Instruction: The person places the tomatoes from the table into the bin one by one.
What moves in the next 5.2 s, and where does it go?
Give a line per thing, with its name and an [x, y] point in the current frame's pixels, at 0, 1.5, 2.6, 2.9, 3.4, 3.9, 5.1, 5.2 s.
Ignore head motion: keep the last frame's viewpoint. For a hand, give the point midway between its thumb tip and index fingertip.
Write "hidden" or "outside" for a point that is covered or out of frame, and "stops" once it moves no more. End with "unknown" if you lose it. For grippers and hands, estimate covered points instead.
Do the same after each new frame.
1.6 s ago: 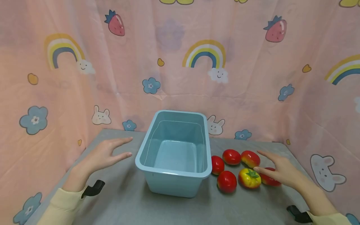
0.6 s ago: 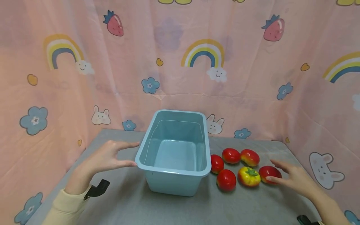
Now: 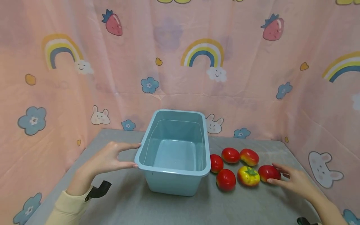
red and yellow tomato: [269, 174] [268, 173] [270, 169] [271, 168] [269, 165] [265, 161] [249, 148] [247, 147]
right hand: [273, 171] [270, 171] [272, 167] [273, 166] [270, 163] [267, 159] [252, 146] [250, 146]

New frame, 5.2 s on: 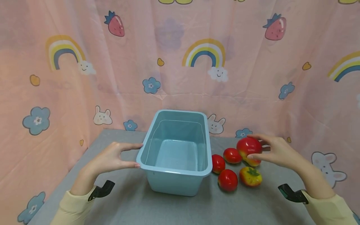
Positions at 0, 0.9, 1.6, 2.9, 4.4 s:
red and yellow tomato: [249, 148] [241, 140] [229, 133] [189, 122] [165, 165]
right hand: [252, 146] [243, 140] [232, 133] [193, 121] [220, 127]

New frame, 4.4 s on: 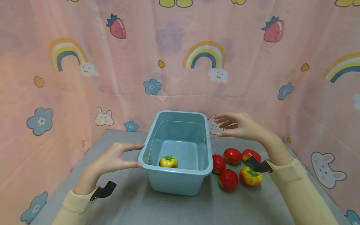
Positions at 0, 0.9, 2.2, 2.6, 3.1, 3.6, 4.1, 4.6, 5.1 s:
right hand: [221, 127] [241, 136] [253, 154] [257, 158] [260, 164] [260, 170] [257, 172] [253, 173] [251, 173]

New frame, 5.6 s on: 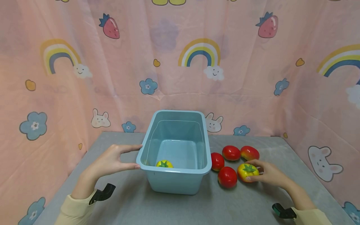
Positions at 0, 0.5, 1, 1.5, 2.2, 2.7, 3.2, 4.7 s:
red and yellow tomato: [248, 173] [250, 171] [252, 167] [252, 163] [253, 157] [253, 152] [251, 149] [238, 142]
right hand: [250, 170] [251, 168] [254, 165] [254, 160] [255, 154] [256, 150] [253, 148] [240, 141]

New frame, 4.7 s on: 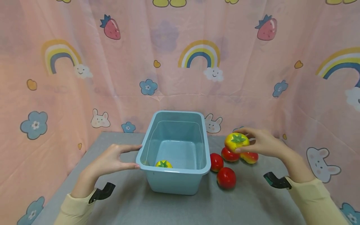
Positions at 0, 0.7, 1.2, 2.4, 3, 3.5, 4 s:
red and yellow tomato: [237, 142] [225, 136] [217, 132] [205, 126] [196, 123] [189, 122] [184, 124]
right hand: [239, 141] [228, 136] [221, 131] [207, 126] [199, 124] [192, 122] [187, 123]

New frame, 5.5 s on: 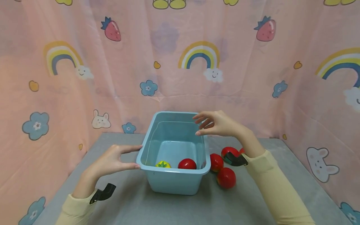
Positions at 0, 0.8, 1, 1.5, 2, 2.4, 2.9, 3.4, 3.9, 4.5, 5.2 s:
right hand: [200, 127] [214, 133] [216, 134] [222, 139] [227, 146] [230, 149] [234, 154] [237, 160] [238, 165] [236, 171] [231, 173]

